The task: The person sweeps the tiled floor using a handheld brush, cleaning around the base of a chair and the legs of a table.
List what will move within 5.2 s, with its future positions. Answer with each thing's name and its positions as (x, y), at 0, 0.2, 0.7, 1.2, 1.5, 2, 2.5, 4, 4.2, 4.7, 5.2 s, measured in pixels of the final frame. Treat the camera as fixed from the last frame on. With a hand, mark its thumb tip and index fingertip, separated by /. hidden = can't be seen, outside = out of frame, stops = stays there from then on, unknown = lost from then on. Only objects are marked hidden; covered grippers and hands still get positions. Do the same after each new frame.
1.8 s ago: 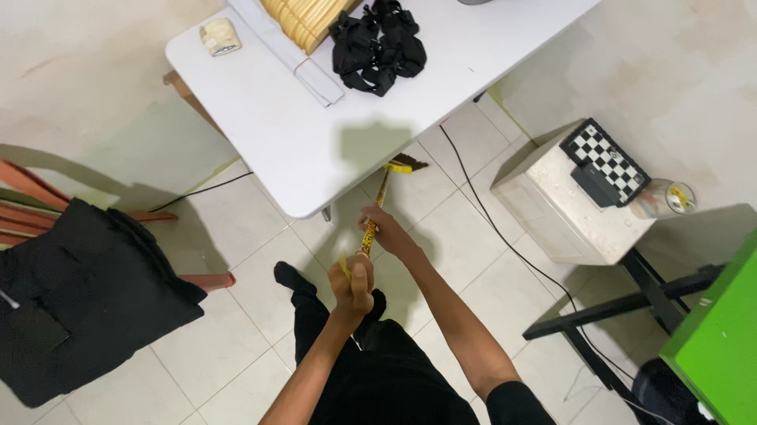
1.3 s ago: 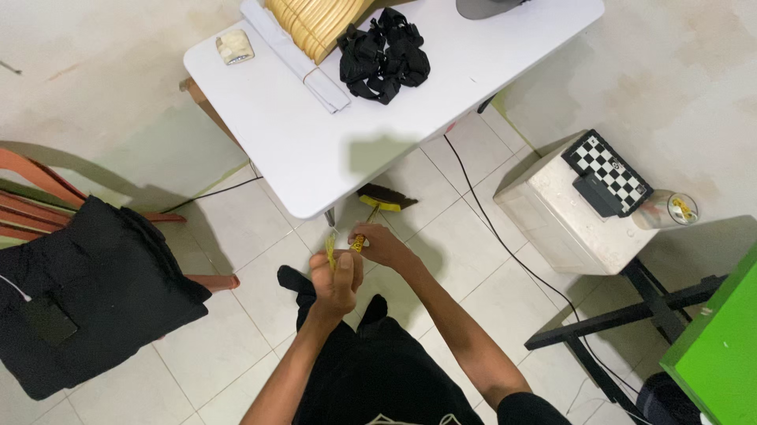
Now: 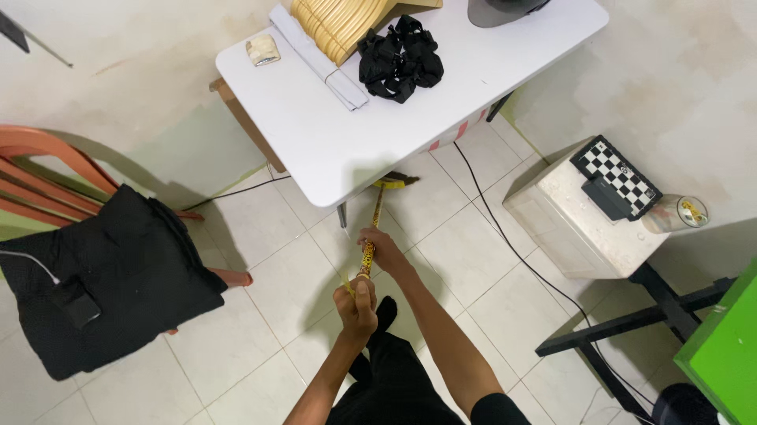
yellow broom with dark bristles: (370, 246) (365, 265) (364, 285) (349, 270) (348, 267) (362, 277) (366, 300) (327, 379) (327, 377) (332, 360) (322, 357)
left hand: (361, 283)/(366, 305) (359, 296)/(362, 320) (353, 329)/(359, 350) (339, 309)/(346, 331) (341, 303)/(351, 322) (365, 317)/(381, 313) (352, 335)/(363, 363) outside outside (263, 400)/(299, 414) (263, 389)/(282, 417)
right hand: (363, 244)/(361, 239) (360, 256)/(358, 254) (357, 274)/(356, 274) (349, 256)/(347, 256) (347, 257)/(345, 256) (361, 268)/(358, 267) (362, 292)/(361, 290) (334, 362)/(331, 350) (339, 357)/(339, 347) (343, 341)/(342, 335) (331, 341)/(331, 334)

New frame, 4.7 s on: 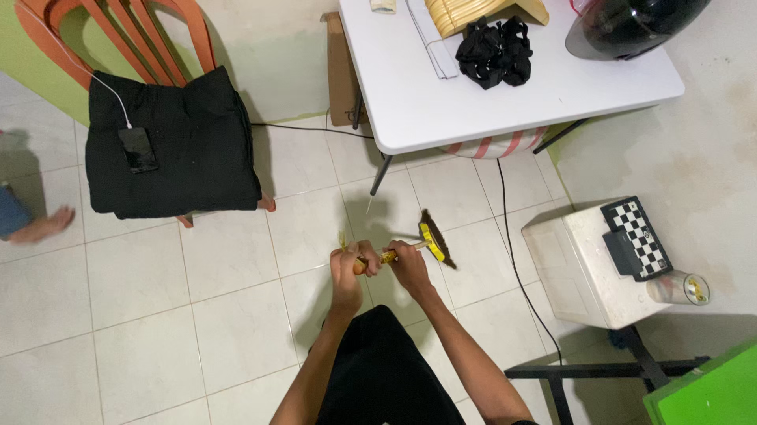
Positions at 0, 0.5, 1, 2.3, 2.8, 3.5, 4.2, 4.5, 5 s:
yellow broom with dark bristles: (389, 255) (382, 250) (429, 229) (474, 224) (473, 228) (481, 227) (446, 237) (460, 232) (467, 234)
left hand: (351, 244)/(370, 271) (354, 235)/(356, 268) (403, 200)/(411, 239) (456, 190)/(474, 217) (471, 194)/(474, 233) (455, 198)/(462, 229) (443, 200)/(454, 242) (427, 207)/(440, 245) (449, 206)/(454, 241)
right hand: (387, 256)/(388, 251) (377, 252)/(379, 247) (418, 241)/(420, 236) (454, 237)/(457, 234) (455, 239)/(456, 234) (466, 237)/(469, 233) (425, 248)/(423, 244) (446, 243)/(448, 235) (452, 243)/(454, 239)

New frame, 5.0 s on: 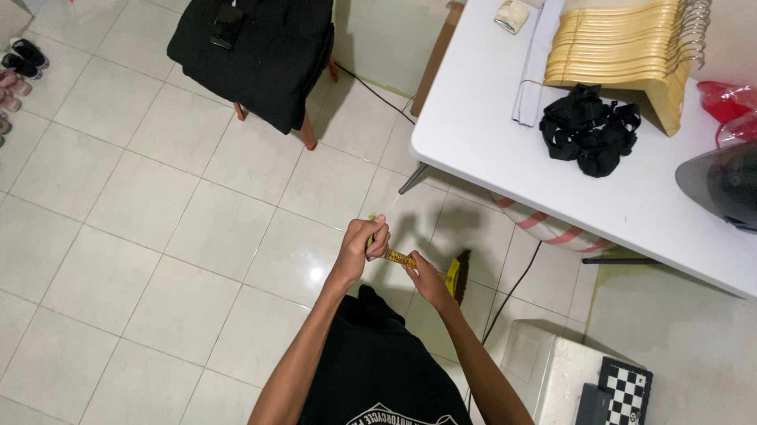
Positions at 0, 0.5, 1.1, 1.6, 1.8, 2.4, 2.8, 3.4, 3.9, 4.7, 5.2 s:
yellow broom with dark bristles: (406, 261) (389, 252) (399, 263) (376, 253) (354, 252) (377, 242) (390, 239) (379, 242) (375, 251) (368, 243) (368, 239)
left hand: (379, 215)/(365, 248) (368, 204)/(357, 241) (368, 212)/(359, 248) (359, 210)/(348, 248) (308, 204)/(311, 244) (285, 184)/(313, 187) (238, 172)/(209, 146) (313, 193)/(339, 175) (362, 211)/(346, 244) (336, 193)/(322, 232) (361, 197)/(346, 235)
right hand: (403, 266)/(409, 264) (386, 256)/(391, 249) (396, 266)/(405, 265) (373, 259)/(380, 255) (354, 260)/(360, 259) (382, 253)/(390, 241) (385, 252)/(390, 247) (375, 254)/(383, 252) (375, 257)/(378, 251) (368, 250)/(376, 245) (372, 242)/(371, 241)

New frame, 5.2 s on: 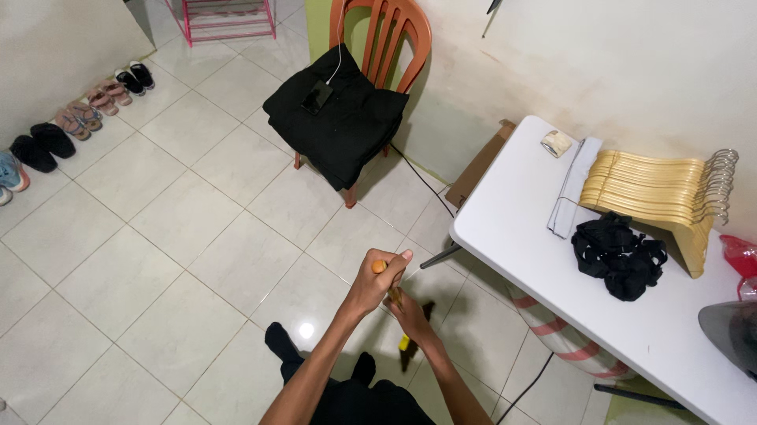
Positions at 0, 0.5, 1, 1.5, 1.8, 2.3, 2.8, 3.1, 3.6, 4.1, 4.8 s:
yellow broom with dark bristles: (394, 296) (381, 286) (391, 295) (389, 292) (373, 300) (362, 289) (360, 290) (359, 296) (364, 267) (348, 262) (310, 272)
left hand: (408, 255)/(385, 285) (393, 244)/(371, 275) (394, 245)/(371, 272) (405, 244)/(383, 276) (406, 248)/(377, 277) (352, 232)/(333, 264) (362, 237)/(343, 271) (367, 241)/(347, 274) (382, 247)/(353, 279) (366, 245)/(340, 279) (288, 219)/(274, 254)
right hand: (390, 302)/(390, 301) (372, 296)/(377, 296) (383, 304)/(391, 306) (384, 302)/(390, 299) (374, 290)/(376, 292) (363, 303)/(370, 296) (360, 301)/(369, 297) (363, 296)/(364, 295) (361, 293)/(357, 289) (355, 289)/(351, 284) (322, 285)/(329, 284)

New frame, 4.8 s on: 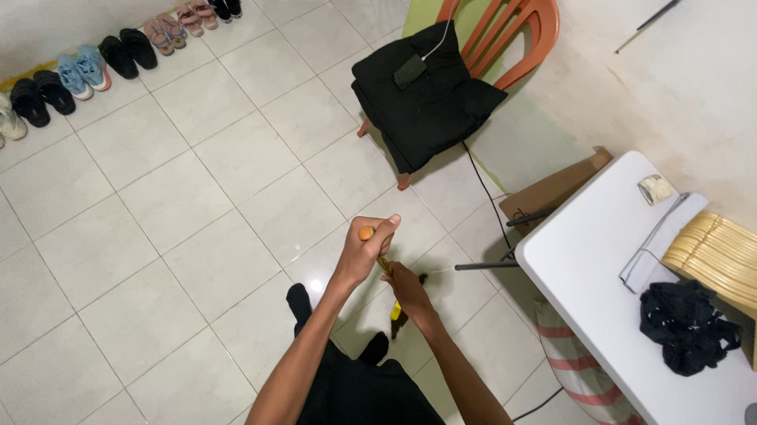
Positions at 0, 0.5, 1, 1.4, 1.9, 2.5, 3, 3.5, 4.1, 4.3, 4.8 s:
yellow broom with dark bristles: (386, 267) (326, 240) (301, 202) (294, 199) (281, 169) (289, 203) (267, 162) (244, 164) (291, 208) (295, 207) (293, 171)
left hand: (394, 218)/(370, 249) (337, 169)/(306, 196) (284, 131)/(259, 159) (294, 120)/(265, 146) (266, 98)/(236, 125) (288, 128)/(262, 154) (249, 122)/(218, 149) (191, 99)/(177, 141) (255, 161)/(236, 183) (261, 158)/(249, 180) (298, 125)/(278, 154)
right hand: (384, 276)/(389, 276) (332, 230)/(331, 225) (314, 223)/(324, 215) (314, 206)/(314, 201) (295, 193)/(306, 191) (309, 207)/(310, 203) (293, 195)/(296, 197) (279, 192)/(285, 186) (312, 229)/(317, 223) (315, 229)/(317, 221) (315, 190)/(312, 200)

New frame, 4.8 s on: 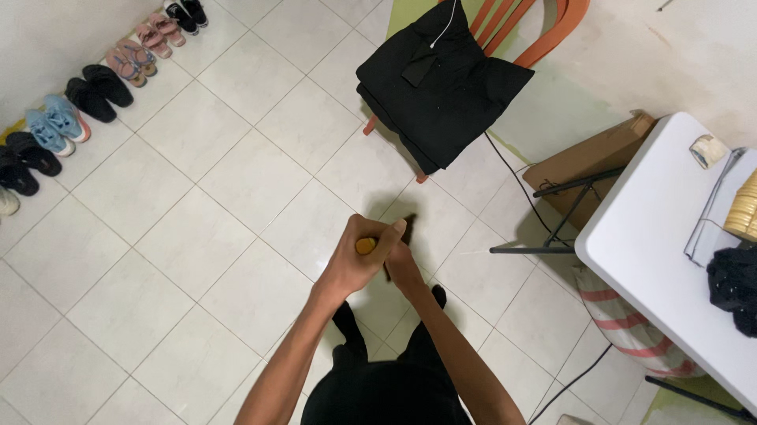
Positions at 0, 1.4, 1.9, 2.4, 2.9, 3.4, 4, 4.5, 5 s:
yellow broom with dark bristles: (373, 247) (523, 210) (505, 234) (517, 245) (499, 236) (431, 217) (328, 179) (366, 198) (353, 208)
left hand: (400, 226)/(385, 263) (542, 198)/(534, 234) (540, 218)/(529, 260) (601, 223)/(570, 266) (527, 197)/(518, 247) (449, 153)/(434, 197) (313, 113)/(302, 168) (352, 134)/(337, 174) (356, 141)/(344, 182)
right hand: (382, 244)/(377, 253) (510, 213)/(500, 199) (487, 236)/(470, 228) (474, 244)/(463, 239) (478, 243)/(475, 237) (420, 223)/(415, 219) (341, 200)/(340, 192) (377, 217)/(386, 206) (361, 211)/(362, 202)

